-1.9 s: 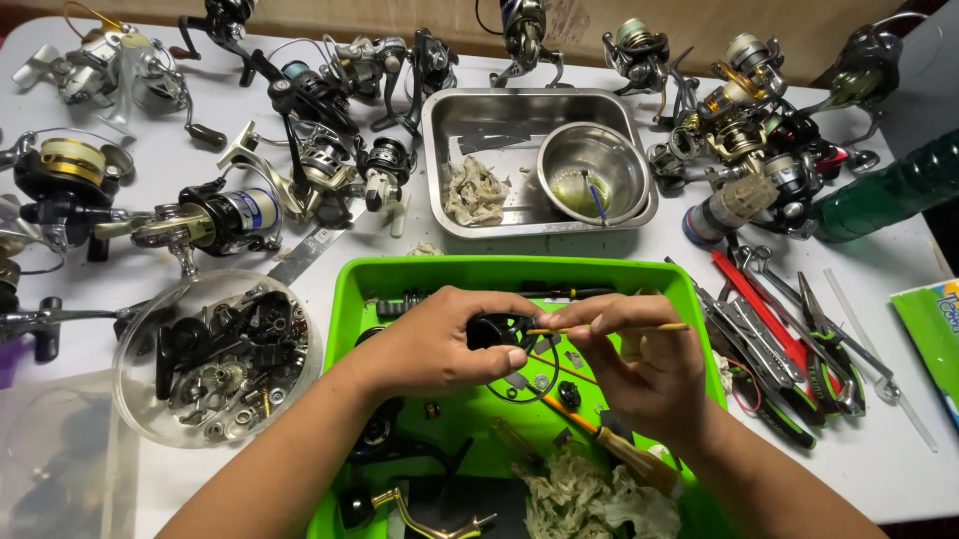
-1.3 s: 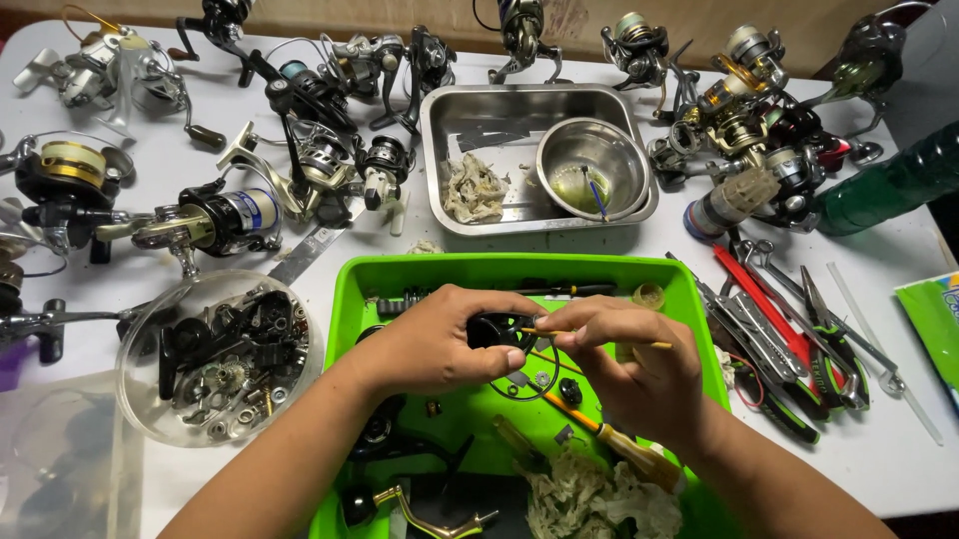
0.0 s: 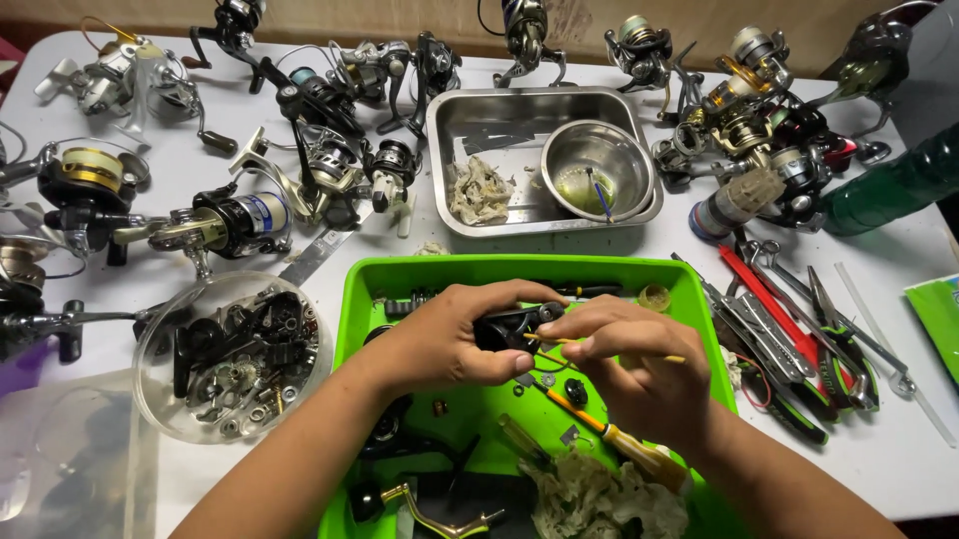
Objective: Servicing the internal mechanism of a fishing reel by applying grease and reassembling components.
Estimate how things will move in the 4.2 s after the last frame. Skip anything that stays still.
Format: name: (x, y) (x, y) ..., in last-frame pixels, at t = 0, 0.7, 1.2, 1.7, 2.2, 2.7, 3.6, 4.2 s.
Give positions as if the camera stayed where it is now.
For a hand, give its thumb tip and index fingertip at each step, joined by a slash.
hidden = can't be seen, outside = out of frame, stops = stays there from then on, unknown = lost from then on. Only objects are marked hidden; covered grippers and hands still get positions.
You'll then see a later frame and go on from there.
black reel rotor with wire bail: (509, 328) (510, 309) (497, 294) stops
thin yellow-handled brush: (602, 347) (596, 369) (588, 380) (593, 374) (598, 363) (612, 353) (584, 383) (593, 373)
left hand: (529, 364)/(561, 308) (532, 322)/(544, 275) (528, 315)/(537, 302) (515, 311)/(536, 314) (518, 313)/(531, 320) (517, 314)/(527, 316) (508, 312)/(517, 319) (504, 316)/(512, 327)
right hand: (569, 355)/(582, 351) (577, 363)/(574, 359) (562, 379)/(567, 371) (571, 370)/(569, 366) (569, 362)/(584, 357) (586, 352)/(608, 355) (560, 376)/(563, 369) (575, 376)/(572, 369)

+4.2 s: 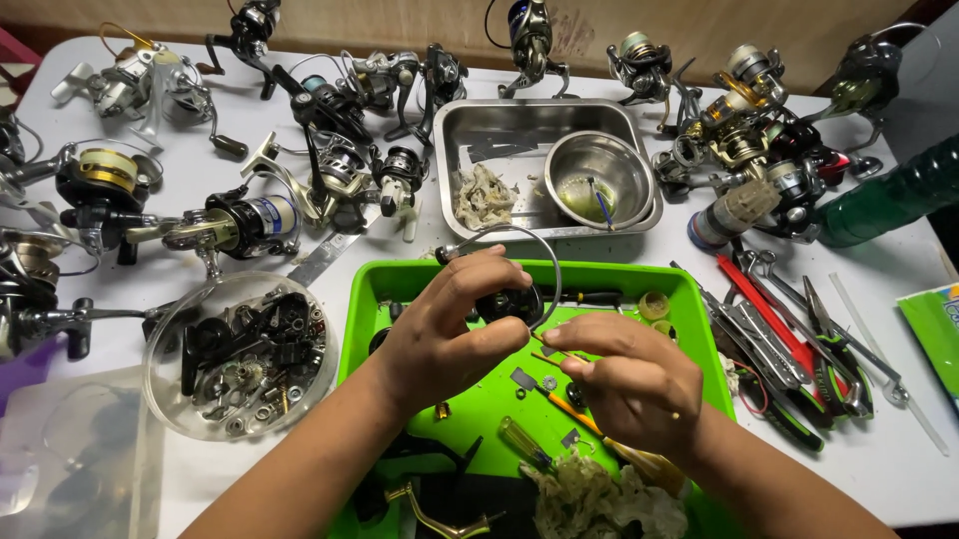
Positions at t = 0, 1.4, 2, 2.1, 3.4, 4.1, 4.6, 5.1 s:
black reel rotor with wire bail: (503, 299) (493, 285) stops
thin yellow-handled brush: (599, 373) (596, 310) (680, 183) (668, 170) (576, 323) (578, 347) (590, 334) (587, 337)
left hand: (512, 317)/(520, 327) (520, 300)/(526, 295) (511, 285)/(520, 270) (509, 286)/(515, 267) (503, 289)/(506, 255) (504, 294)/(513, 279) (511, 301)/(514, 287) (511, 300)/(507, 292)
right hand: (581, 375)/(579, 368) (580, 318)/(580, 310) (646, 182)/(648, 172) (634, 183)/(633, 173) (556, 320)/(540, 314) (554, 341)/(541, 334) (560, 331)/(557, 325) (561, 340)/(555, 333)

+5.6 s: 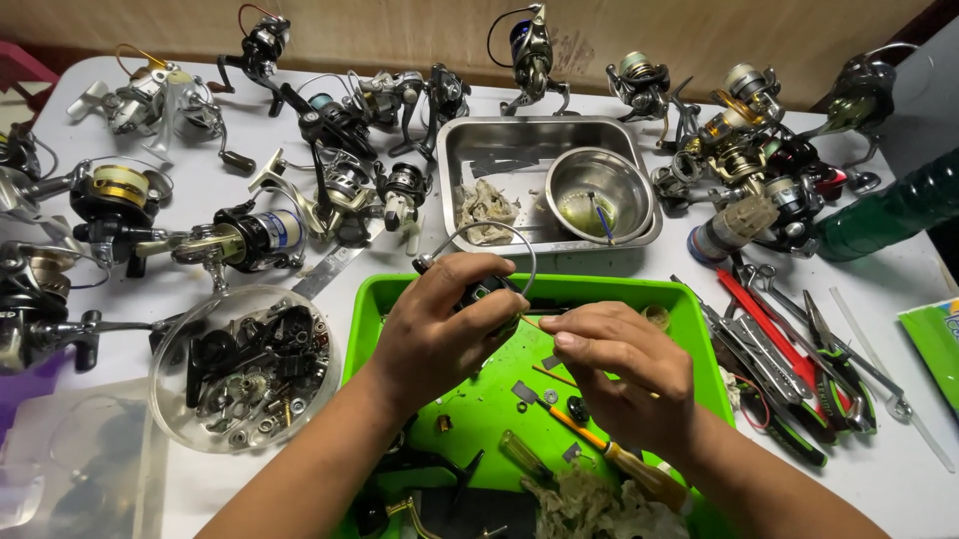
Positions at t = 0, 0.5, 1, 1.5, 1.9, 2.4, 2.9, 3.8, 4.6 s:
black reel rotor with wire bail: (487, 296) (487, 299) (494, 300) (493, 301) (499, 304) (497, 316) (502, 326) (505, 317) (504, 311)
thin yellow-handled brush: (584, 355) (583, 362) (593, 337) (582, 351) (598, 329) (595, 336) (587, 349) (582, 358) (593, 340)
left hand: (513, 310)/(518, 298) (509, 311)/(533, 294) (512, 310)/(529, 286) (512, 312)/(520, 267) (532, 324)/(534, 254) (527, 335)/(535, 272) (527, 346)/(536, 284) (516, 337)/(541, 276) (525, 318)/(545, 269)
right hand: (563, 352)/(559, 348) (566, 355)/(554, 345) (563, 340)/(561, 331) (567, 346)/(550, 339) (570, 321)/(564, 321) (560, 328)/(557, 328) (554, 338)/(545, 340) (547, 346)/(543, 347) (556, 333)/(557, 331)

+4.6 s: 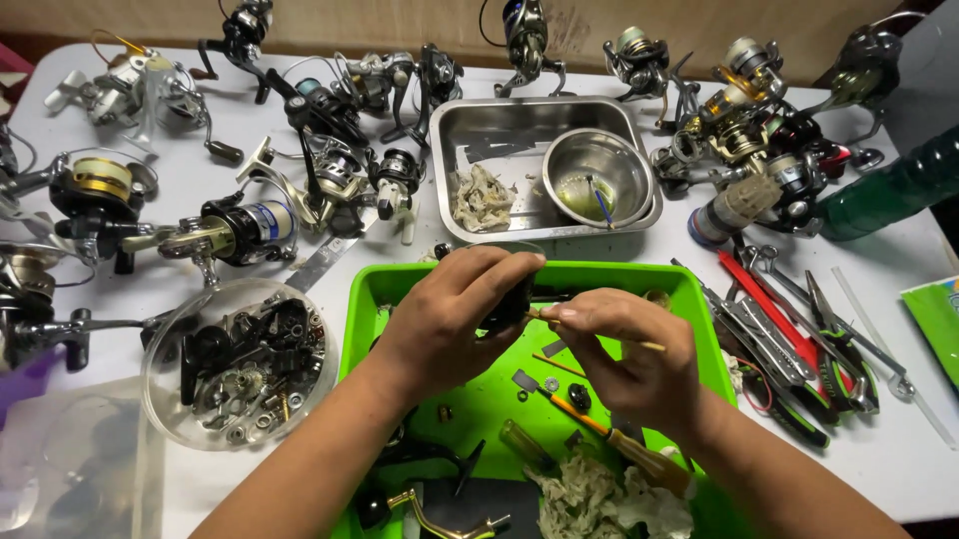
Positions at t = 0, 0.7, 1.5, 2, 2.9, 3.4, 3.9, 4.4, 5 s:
black reel rotor with wire bail: (502, 301) (489, 287) (491, 293) (489, 294) (492, 292) (485, 287) (483, 285) (479, 283) (479, 278)
thin yellow-handled brush: (593, 329) (580, 353) (589, 330) (578, 359) (587, 352) (594, 355) (584, 358) (577, 354) (569, 357)
left hand: (524, 308)/(543, 257) (515, 297)/(522, 280) (508, 303)/(527, 289) (515, 299)/(518, 285) (515, 304)/(505, 316) (521, 303)/(492, 309) (521, 300)/(489, 311) (511, 296)/(520, 265) (514, 291)/(525, 266)
right hand: (555, 322)/(556, 320) (566, 352)/(552, 342) (561, 333)/(559, 327) (569, 350)/(549, 341) (559, 351)/(557, 345) (573, 358)/(574, 355) (565, 356)/(558, 348) (549, 344)/(551, 339) (552, 357)/(551, 346)

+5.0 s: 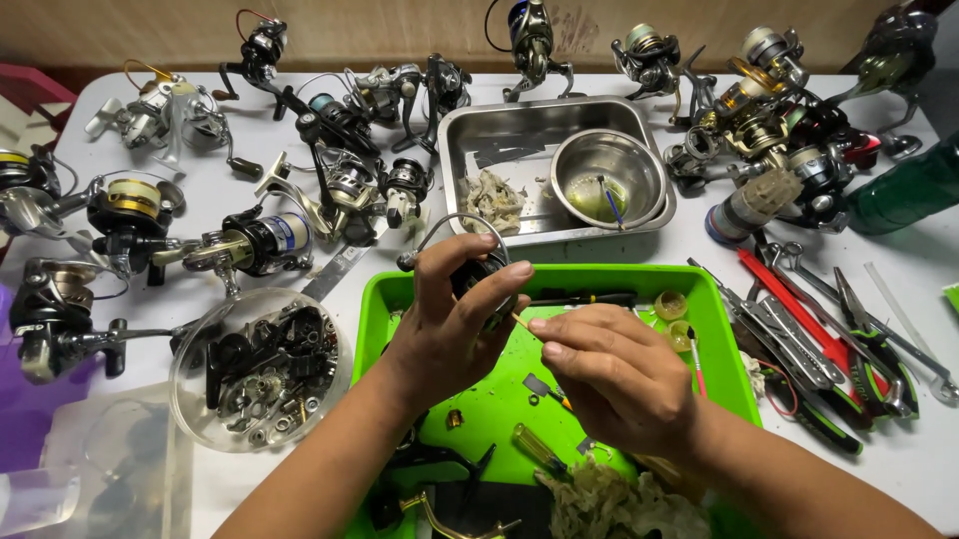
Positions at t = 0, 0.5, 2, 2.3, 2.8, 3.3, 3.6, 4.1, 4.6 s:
thin yellow-handled brush: (568, 362) (569, 363) (647, 159) (694, 144) (601, 345) (588, 359) (588, 360) (581, 370) (581, 369)
left hand: (517, 297)/(523, 272) (516, 298)/(523, 269) (515, 296)/(509, 232) (515, 298)/(502, 228) (515, 301)/(506, 250) (511, 305)/(526, 285) (516, 309)/(529, 296) stops
right hand: (552, 362)/(549, 352) (559, 371)/(545, 352) (634, 181)/(631, 173) (655, 158)/(654, 144) (570, 337)/(567, 336) (555, 350)/(552, 346) (564, 359)/(557, 352) (559, 374)/(551, 368) (557, 365)/(549, 363)

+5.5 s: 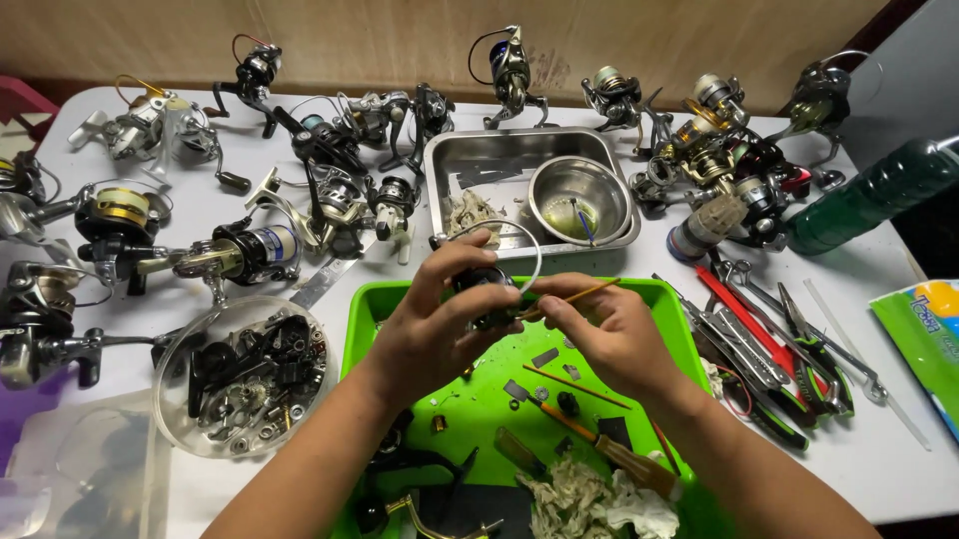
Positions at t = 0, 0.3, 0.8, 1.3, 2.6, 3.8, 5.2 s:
black reel rotor with wire bail: (484, 290) (508, 315) (511, 319) (504, 327) (500, 318) (477, 295) (489, 304)
thin yellow-handled brush: (569, 299) (561, 298) (573, 291) (639, 296) (589, 345) (629, 307) (657, 290)
left hand: (522, 320)/(520, 292) (531, 350)/(547, 353) (537, 368)/(499, 260) (523, 366)/(520, 258) (527, 354)/(515, 257) (521, 335)/(489, 219) (512, 348)/(516, 245)
right hand: (549, 303)/(528, 291) (536, 307)/(519, 314) (546, 303)/(533, 314) (614, 290)/(624, 275) (558, 336)/(548, 337) (604, 302)/(601, 289) (631, 296)/(624, 284)

